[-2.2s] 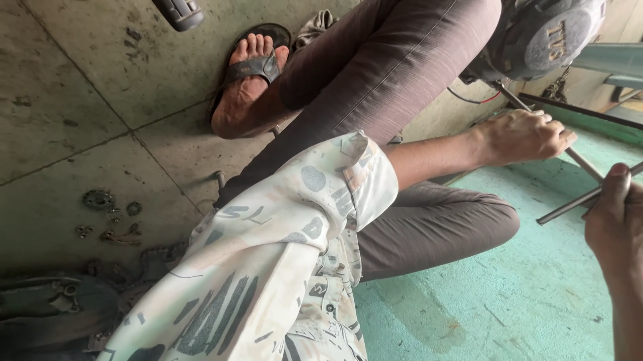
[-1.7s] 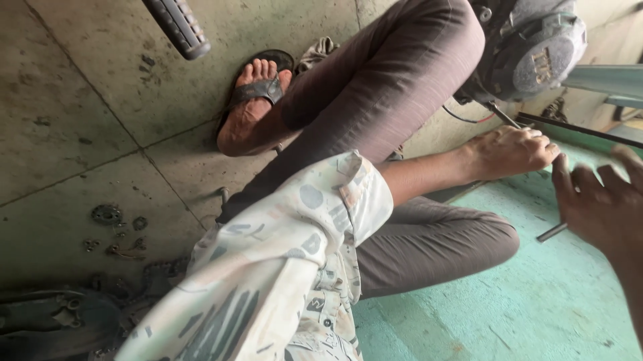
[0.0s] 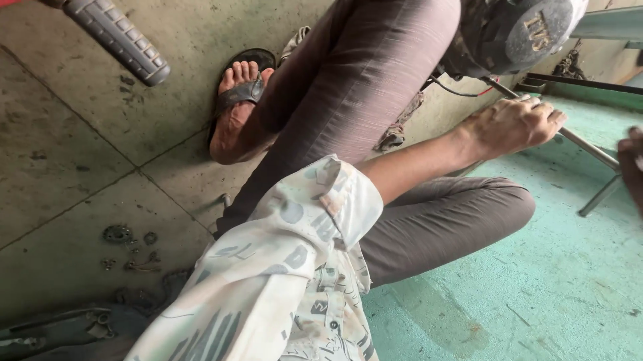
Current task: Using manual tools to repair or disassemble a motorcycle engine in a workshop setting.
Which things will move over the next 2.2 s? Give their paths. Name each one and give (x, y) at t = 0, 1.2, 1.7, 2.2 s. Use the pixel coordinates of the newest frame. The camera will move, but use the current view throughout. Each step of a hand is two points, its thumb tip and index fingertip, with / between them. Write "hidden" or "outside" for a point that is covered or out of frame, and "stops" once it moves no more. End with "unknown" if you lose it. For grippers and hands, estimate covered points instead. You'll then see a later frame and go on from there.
metal T-handle socket wrench: (573, 137) (575, 133) (572, 123) (564, 132)
left hand: (542, 118)/(557, 108) (561, 107)/(558, 105) (551, 103)/(563, 97) (542, 108)/(535, 116)

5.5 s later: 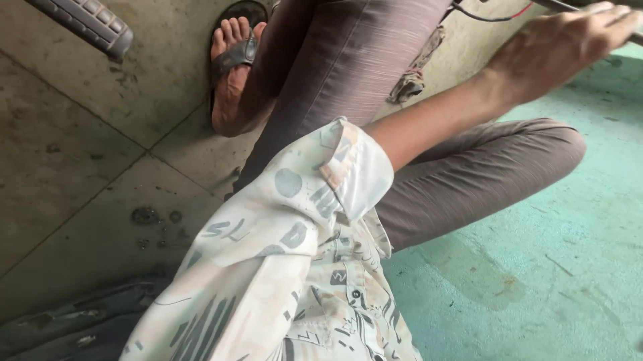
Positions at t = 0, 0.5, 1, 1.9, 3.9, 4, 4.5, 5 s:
metal T-handle socket wrench: (621, 32) (601, 9) (602, 30) (609, 39) (639, 96) (637, 95) outside outside
left hand: (601, 23)/(630, 4) (598, 12)/(612, 4) (605, 18)/(602, 16) (611, 31)/(610, 27) outside outside outside outside

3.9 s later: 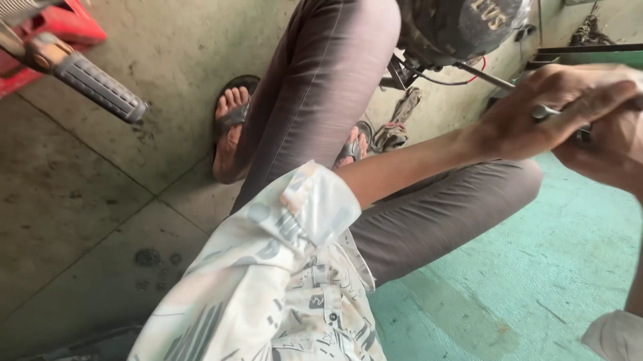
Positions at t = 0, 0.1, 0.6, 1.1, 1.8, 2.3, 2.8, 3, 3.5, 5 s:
metal T-handle socket wrench: (548, 108) (550, 109) (609, 111) (561, 88) (566, 75) (550, 58) (560, 46) (547, 57) (563, 32) (543, 62)
left hand: (601, 115)/(639, 90) (609, 110)/outside (634, 53)/(633, 71) outside/(622, 38) (602, 101)/outside (528, 110)/(548, 41) (504, 80)/(517, 64) (526, 40)/(522, 35) (577, 77)/outside (583, 77)/(554, 97)

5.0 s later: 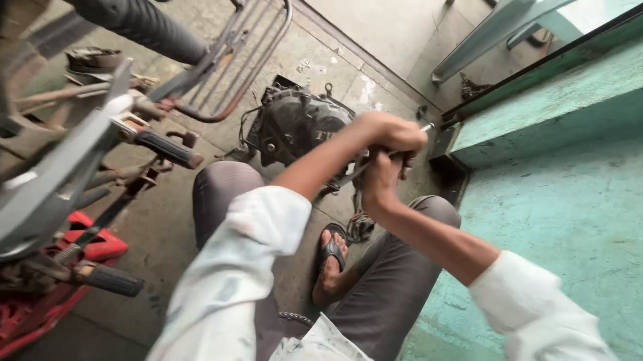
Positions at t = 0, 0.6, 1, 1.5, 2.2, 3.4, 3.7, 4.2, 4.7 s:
metal T-handle socket wrench: (382, 155) (391, 170) (391, 192) (388, 185) (368, 178) (380, 166) (379, 158) (396, 159) (390, 160)
left hand: (405, 156)/(406, 170) (375, 169)/(383, 160) (389, 192)/(380, 193) (377, 181)/(376, 182) (373, 202)/(328, 145) (369, 153)/(372, 161) (381, 145)/(382, 154) (405, 136)/(412, 140) (399, 152)/(390, 162)
right hand: (375, 153)/(371, 153) (406, 164)/(391, 181) (425, 211)/(396, 190) (420, 198)/(391, 183) (380, 176)/(391, 170) (387, 161)/(424, 171) (392, 165)/(424, 182) (404, 159)/(417, 181) (485, 135)/(447, 131)

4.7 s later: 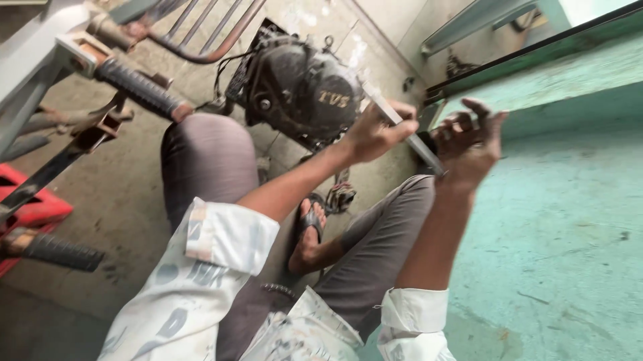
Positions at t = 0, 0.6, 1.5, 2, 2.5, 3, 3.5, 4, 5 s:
metal T-handle socket wrench: (402, 132) (403, 155) (401, 149) (396, 132) (407, 136) (424, 142) (394, 149) (393, 147) (384, 146)
left hand: (414, 125)/(401, 135) (443, 167)/(435, 158) (428, 136)/(433, 140) (425, 106)/(450, 93) (431, 131)/(468, 100) (396, 136)/(420, 119) (371, 147)/(375, 148) (371, 148)/(374, 145) (369, 142)/(371, 141)
right hand: (510, 116)/(468, 107) (445, 115)/(445, 102) (441, 132)/(444, 122) (404, 147)/(404, 164) (410, 151)/(405, 163) (435, 142)/(432, 154) (420, 163)/(405, 146) (412, 161)/(396, 149) (375, 165)/(376, 145)

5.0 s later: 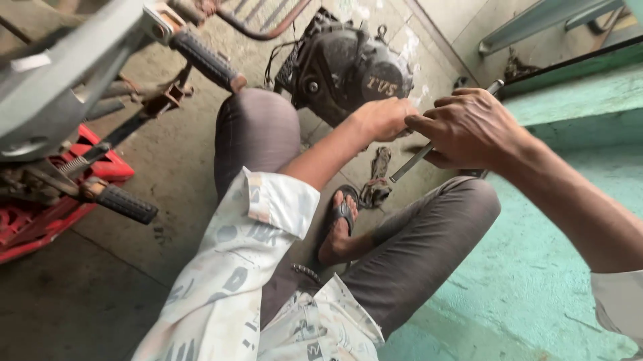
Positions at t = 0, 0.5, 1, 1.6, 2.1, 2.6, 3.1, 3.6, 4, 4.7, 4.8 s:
metal T-handle socket wrench: (427, 128) (434, 141) (441, 143) (448, 134) (432, 123) (440, 130) (438, 131) (424, 125) (423, 130) (439, 125) (439, 126)
left hand: (410, 126)/(412, 125) (402, 134)/(410, 130) (439, 171)/(449, 116) (453, 126)/(465, 125) (434, 151)/(452, 103) (424, 134)/(427, 132) (425, 136)/(424, 132) (418, 134)/(418, 126) (418, 162)/(438, 130) (481, 113)/(439, 132) (482, 116)/(445, 136)
right hand: (418, 144)/(420, 124) (444, 123)/(465, 111) (436, 117)/(471, 118) (462, 135)/(479, 153) (452, 129)/(459, 129) (462, 143)/(446, 127) (462, 142)/(443, 130) (433, 122)/(442, 128) (432, 130)/(453, 145) (443, 125)/(455, 142) (451, 127)/(460, 141)

